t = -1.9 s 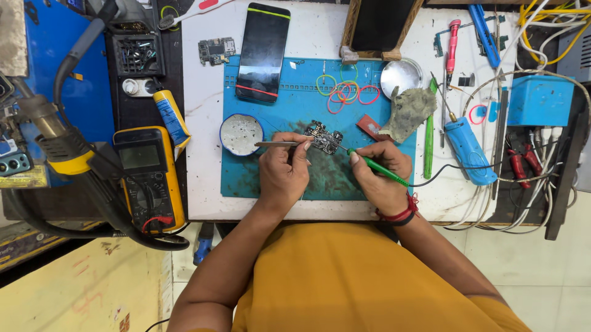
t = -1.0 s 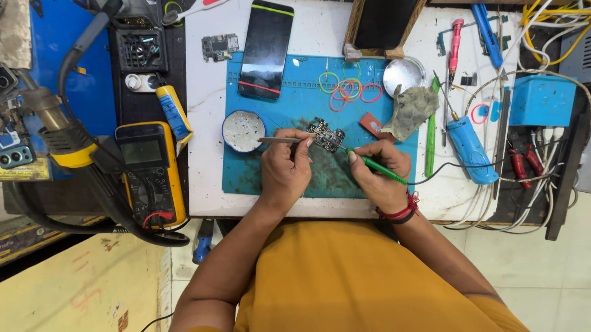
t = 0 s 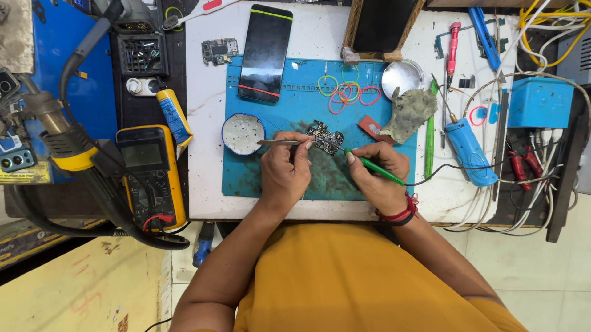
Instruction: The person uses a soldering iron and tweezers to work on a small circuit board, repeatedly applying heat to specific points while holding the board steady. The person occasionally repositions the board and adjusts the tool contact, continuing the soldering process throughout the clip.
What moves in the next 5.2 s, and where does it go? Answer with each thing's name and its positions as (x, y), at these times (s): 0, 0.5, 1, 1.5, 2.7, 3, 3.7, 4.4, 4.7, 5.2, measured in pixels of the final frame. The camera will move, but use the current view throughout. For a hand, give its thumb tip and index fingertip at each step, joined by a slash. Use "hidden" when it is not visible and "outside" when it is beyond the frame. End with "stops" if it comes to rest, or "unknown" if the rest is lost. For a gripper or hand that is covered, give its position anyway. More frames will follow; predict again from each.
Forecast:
right hand: (351, 156)/(356, 154) (354, 157)/(359, 155) (354, 156)/(360, 154) (355, 156)/(360, 156) (355, 156)/(360, 155) (354, 156)/(360, 156) (355, 156)/(361, 155) (355, 156)/(360, 155) (354, 156)/(359, 155) (360, 147)/(363, 145)

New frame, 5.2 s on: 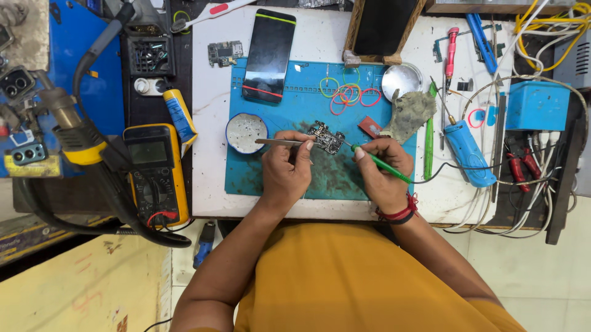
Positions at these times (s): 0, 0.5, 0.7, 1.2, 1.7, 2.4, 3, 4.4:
green soldering iron: (378, 161) (353, 156) (361, 155) (365, 154) (375, 151) (377, 166) stops
metal tweezers: (285, 142) (210, 156) (210, 149) (216, 144) (257, 150) (285, 144) stops
left hand: (310, 141)/(306, 137) (240, 144)/(230, 139) (236, 137)/(228, 133) (241, 133)/(234, 130) (280, 143)/(275, 140) (309, 141)/(304, 138) stops
right hand: (361, 149)/(363, 147) (333, 160)/(339, 137) (340, 155)/(348, 135) (344, 154)/(351, 134) (373, 148)/(372, 130) (358, 156)/(364, 157) stops

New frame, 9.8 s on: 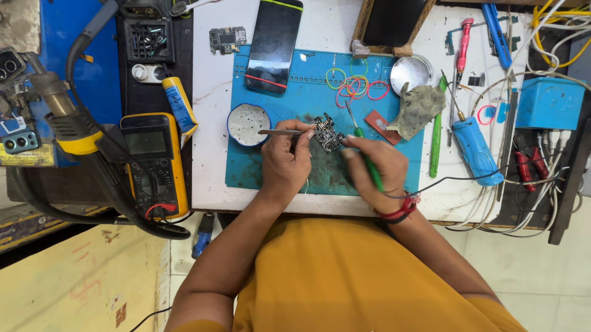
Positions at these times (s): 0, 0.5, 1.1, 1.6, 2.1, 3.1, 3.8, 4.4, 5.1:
green soldering iron: (368, 160) (360, 158) (381, 166) (378, 169) (377, 169) (377, 169) (378, 169) (385, 166) (388, 146)
right hand: (346, 152)/(353, 135) (347, 154)/(344, 139) (363, 155)/(370, 152) (357, 159)/(366, 157) (358, 157)/(366, 157) (358, 158)/(366, 156) (358, 157)/(367, 155) (367, 153)/(374, 150) (369, 138)/(371, 137)

